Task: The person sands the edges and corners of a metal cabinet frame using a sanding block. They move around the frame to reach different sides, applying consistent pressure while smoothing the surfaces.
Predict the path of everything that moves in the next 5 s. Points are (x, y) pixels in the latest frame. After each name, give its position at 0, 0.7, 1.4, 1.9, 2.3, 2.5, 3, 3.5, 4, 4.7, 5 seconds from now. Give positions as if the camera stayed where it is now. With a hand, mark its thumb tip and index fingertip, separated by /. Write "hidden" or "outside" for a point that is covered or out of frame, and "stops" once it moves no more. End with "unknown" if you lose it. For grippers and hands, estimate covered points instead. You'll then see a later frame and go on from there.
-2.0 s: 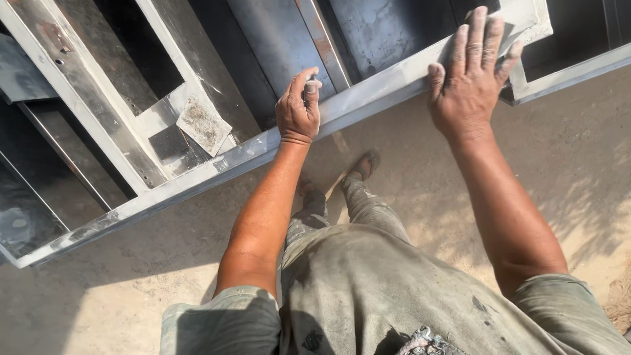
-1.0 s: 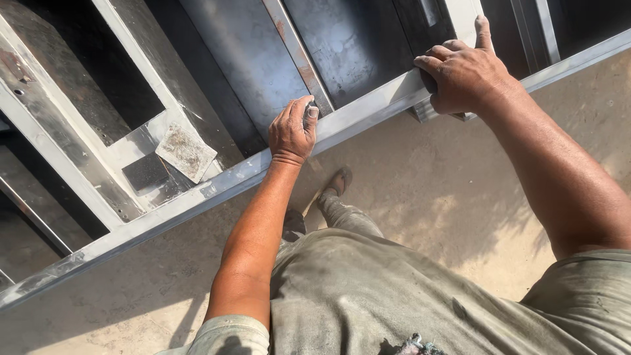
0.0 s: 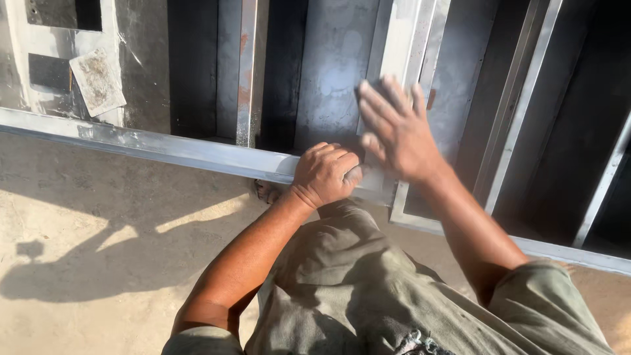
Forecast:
dark grey sandpaper piece: (375, 101) (378, 114) (389, 100) (391, 37) (389, 35) (383, 114) (384, 172) (377, 158) (318, 175) (282, 159) (247, 160)
left hand: (354, 168)/(343, 168) (296, 139)/(293, 129) (298, 136)/(294, 121) (297, 137)/(291, 119) (297, 137)/(293, 120) (296, 136)/(292, 119) (299, 132)/(296, 118) (321, 138)/(307, 148) (324, 168)/(327, 157) (244, 130)/(245, 107) (235, 123)/(235, 99)
right hand: (358, 132)/(360, 94) (380, 156)/(370, 147) (398, 143)/(368, 120) (397, 62)/(369, 28) (388, 81)/(371, 52) (389, 144)/(371, 116) (392, 197)/(365, 175) (368, 195)/(364, 164) (299, 200)/(308, 172) (274, 173)/(283, 140) (255, 182)/(258, 144)

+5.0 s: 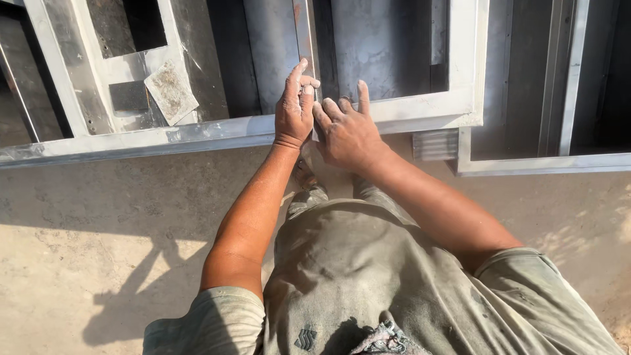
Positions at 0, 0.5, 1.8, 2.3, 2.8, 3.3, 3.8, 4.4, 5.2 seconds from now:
dark grey sandpaper piece: (330, 120) (416, 99) (473, 2) (475, 79) (448, 57) (444, 82) (455, 78) (464, 71) (465, 66)
left hand: (312, 88)/(308, 63) (308, 84)/(306, 61) (331, 93)/(318, 107) (484, 122)/(450, 64) (408, 108)/(451, 75) (421, 115)/(457, 99) (439, 100)/(469, 79) (436, 101)/(467, 81) (443, 90)/(469, 70)
right hand: (342, 139)/(337, 102) (374, 128)/(390, 95) (460, 49)/(461, 18) (494, 114)/(496, 65) (456, 112)/(526, 97) (521, 97)/(542, 88) (519, 112)/(541, 105) (516, 106)/(537, 95) (519, 100)/(542, 88)

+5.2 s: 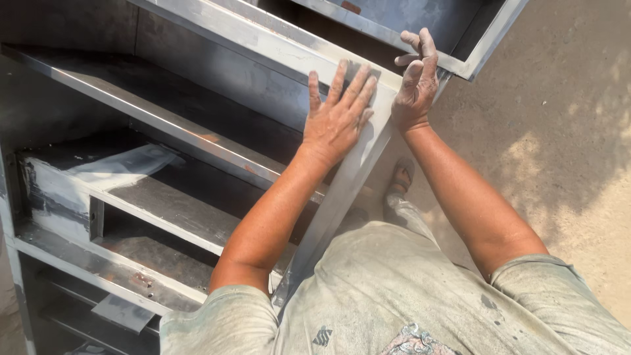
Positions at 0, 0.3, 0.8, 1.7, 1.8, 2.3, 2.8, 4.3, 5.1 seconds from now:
dark grey sandpaper piece: (359, 81) (333, 64) (306, 56) (308, 58) (332, 81) (278, 61) (222, 28) (361, 151) (401, 207)
left hand: (366, 108)/(365, 78) (347, 85)/(339, 49) (331, 73)/(318, 37) (322, 82)/(311, 48) (327, 97)/(324, 59) (298, 88)/(290, 54) (261, 42)/(244, 15) (381, 143)/(356, 134) (389, 202)/(388, 187)
right hand: (413, 66)/(419, 29) (423, 68)/(429, 31) (422, 64)/(421, 34) (406, 64)/(405, 35) (404, 63)/(404, 36) (404, 69)/(404, 43) (402, 54)/(398, 28) (427, 43)/(395, 37) (391, 256)/(424, 214)

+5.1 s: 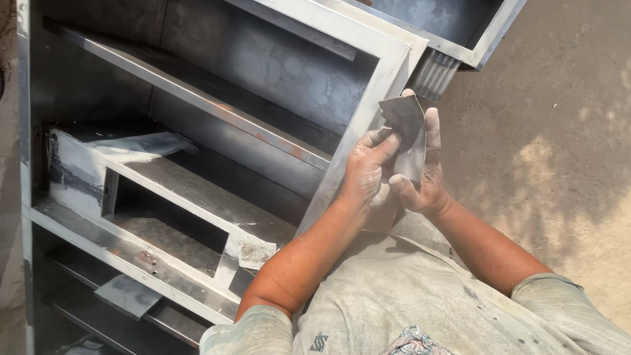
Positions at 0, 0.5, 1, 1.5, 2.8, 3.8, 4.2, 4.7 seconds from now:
dark grey sandpaper piece: (405, 136) (357, 156) (383, 109) (404, 70) (415, 44) (330, 8) (343, 10) (369, 21)
left hand: (394, 139)/(393, 128) (330, 167)/(328, 146) (337, 167)/(334, 141) (336, 173)/(331, 141) (351, 143)/(343, 132) (377, 55)/(372, 67) (377, 59)/(375, 75) (389, 63)/(376, 70)
right hand: (395, 181)/(428, 127) (335, 157)/(365, 131) (353, 118)/(386, 93) (369, 89)/(407, 67) (426, 70)/(407, 37) (349, 32)/(327, 2) (365, 29)/(344, 8) (381, 42)/(359, 15)

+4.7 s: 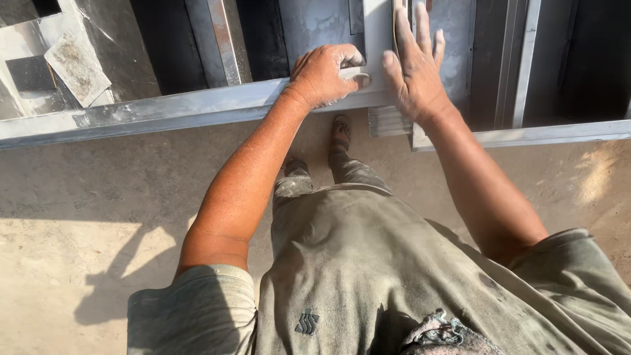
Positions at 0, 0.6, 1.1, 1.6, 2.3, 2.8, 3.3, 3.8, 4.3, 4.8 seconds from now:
dark grey sandpaper piece: (398, 30) (398, 16) outside (399, 45) outside (402, 5) (389, 37) (378, 64) (368, 88) (350, 83)
left hand: (369, 82)/(357, 71) (363, 79)/(356, 64) (362, 85)/(365, 61) (366, 77)/(361, 51) (367, 70)/(359, 50) (368, 72)/(359, 57) (372, 78)/(361, 72) (354, 72)/(349, 63) (258, 74)/(254, 87) (209, 184)/(207, 174)
right hand: (382, 60)/(402, 12) (385, 47)/outside (390, 50)/(410, 2) (378, 67)/(403, 5) (378, 14)/outside (378, 35)/outside outside (439, 87)/(461, 38) (370, 136)/(354, 103) (335, 122)/(335, 81)

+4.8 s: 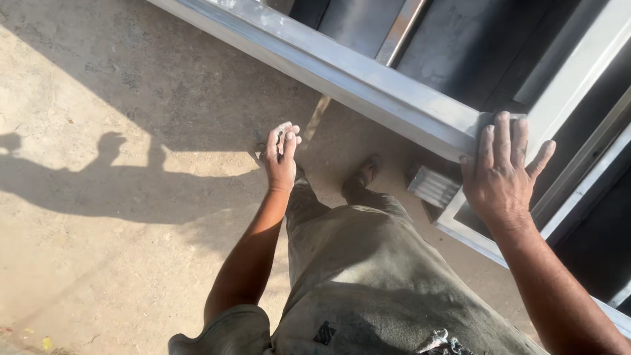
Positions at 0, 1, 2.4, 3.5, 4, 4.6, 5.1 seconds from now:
dark grey sandpaper piece: (499, 134) outside (255, 12) outside outside outside outside
left hand: (291, 133)/(291, 124) (213, 72)/(201, 57) (255, 52)/(257, 16) outside outside outside outside
right hand: (459, 156)/(483, 124) (173, 10)/outside outside outside outside outside outside

